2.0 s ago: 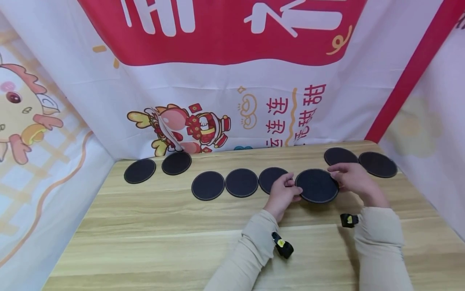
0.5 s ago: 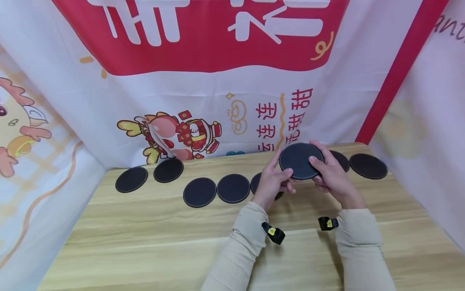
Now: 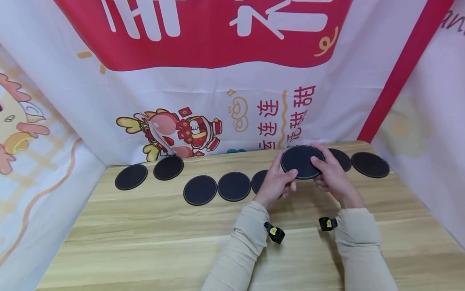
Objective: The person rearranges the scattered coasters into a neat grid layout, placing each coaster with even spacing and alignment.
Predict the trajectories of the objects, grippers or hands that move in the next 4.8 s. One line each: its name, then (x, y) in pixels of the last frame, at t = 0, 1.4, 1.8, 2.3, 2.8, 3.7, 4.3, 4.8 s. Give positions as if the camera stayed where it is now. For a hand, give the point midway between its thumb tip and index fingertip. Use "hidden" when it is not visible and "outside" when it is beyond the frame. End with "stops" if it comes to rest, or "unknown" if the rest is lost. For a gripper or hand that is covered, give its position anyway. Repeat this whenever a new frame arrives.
round black coaster: (302, 162) (302, 167) (301, 167) (304, 169) (301, 174) (306, 178) (303, 180) (303, 180)
left hand: (286, 157) (288, 163) (285, 162) (287, 165) (286, 169) (280, 180) (279, 185) (281, 186)
right hand: (306, 150) (306, 156) (304, 156) (306, 158) (304, 164) (310, 168) (310, 177) (309, 176)

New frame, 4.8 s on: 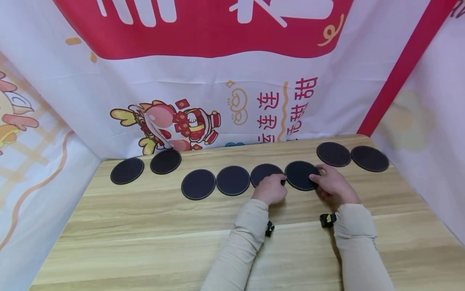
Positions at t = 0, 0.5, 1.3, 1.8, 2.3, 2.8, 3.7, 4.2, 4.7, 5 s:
round black coaster: (333, 154) (334, 155) (344, 177) (352, 193) (348, 197) (345, 183) (323, 161) (294, 149) (283, 149) (264, 154)
left hand: (281, 181) (284, 182) (289, 181) (317, 197) (331, 207) (323, 196) (297, 156) (274, 144) (263, 143) (246, 148)
right hand: (309, 171) (325, 169) (349, 191) (359, 192) (363, 197) (359, 180) (331, 154) (306, 139) (291, 137) (272, 144)

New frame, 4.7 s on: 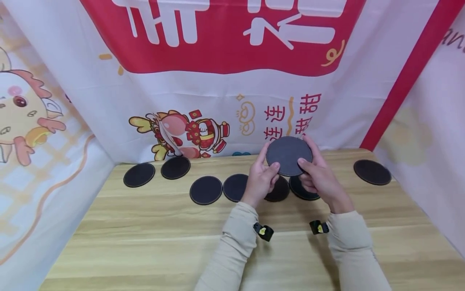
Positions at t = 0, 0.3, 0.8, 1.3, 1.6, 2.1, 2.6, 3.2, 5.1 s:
round black coaster: (289, 156) (272, 160) (240, 174) (223, 184) (216, 189) (219, 199) (214, 219) (196, 231) (197, 236)
left hand: (270, 151) (254, 155) (224, 169) (207, 177) (201, 182) (205, 191) (202, 209) (184, 224) (201, 223)
right hand: (296, 146) (279, 152) (246, 165) (228, 173) (222, 179) (222, 189) (217, 210) (209, 228) unknown

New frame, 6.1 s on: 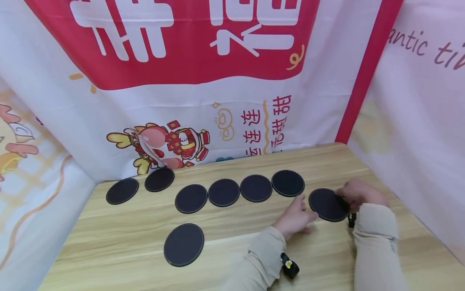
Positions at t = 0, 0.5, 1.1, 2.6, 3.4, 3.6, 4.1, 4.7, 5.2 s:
round black coaster: hidden (324, 204) (303, 182) (210, 199) (208, 212) (209, 211) (215, 211) (217, 223) (219, 230)
left hand: (307, 204) (302, 199) (285, 181) (203, 188) (202, 201) (203, 202) (208, 205) (209, 216) (210, 224)

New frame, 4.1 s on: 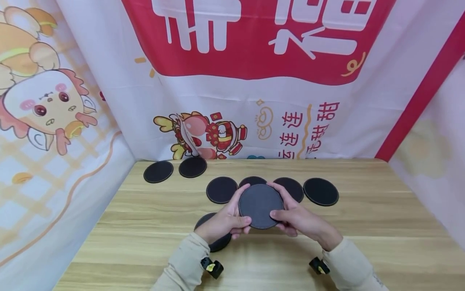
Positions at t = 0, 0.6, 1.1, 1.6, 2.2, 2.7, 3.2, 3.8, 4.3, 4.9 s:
round black coaster: (261, 206) (257, 219) (256, 226) (258, 233) stops
round black coaster: (158, 171) (158, 171) (158, 171) (158, 171) (158, 171) (158, 171) (158, 171) (158, 175) (163, 194) (164, 194)
left hand: (248, 199) (245, 210) (244, 218) (245, 224) (223, 219) (227, 224) (209, 198) (167, 182) (154, 188) (147, 197)
right hand: (264, 197) (262, 210) (261, 219) (262, 224) (262, 229) (261, 227) (265, 220) (249, 217) (204, 205) (174, 193)

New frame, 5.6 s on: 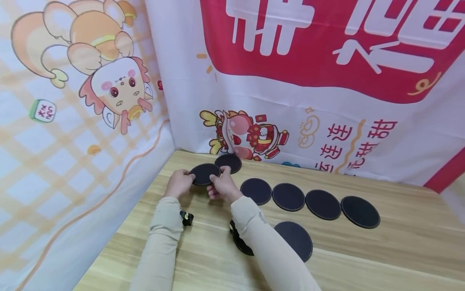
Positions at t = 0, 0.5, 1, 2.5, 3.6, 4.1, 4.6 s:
round black coaster: (205, 175) (217, 160) (237, 160) (303, 195) (338, 207) (342, 209) (342, 210)
left hand: (190, 173) (202, 157) (220, 155) (280, 184) (314, 197) (317, 199) (318, 200)
right hand: (212, 172) (223, 157) (241, 157) (301, 187) (334, 199) stops

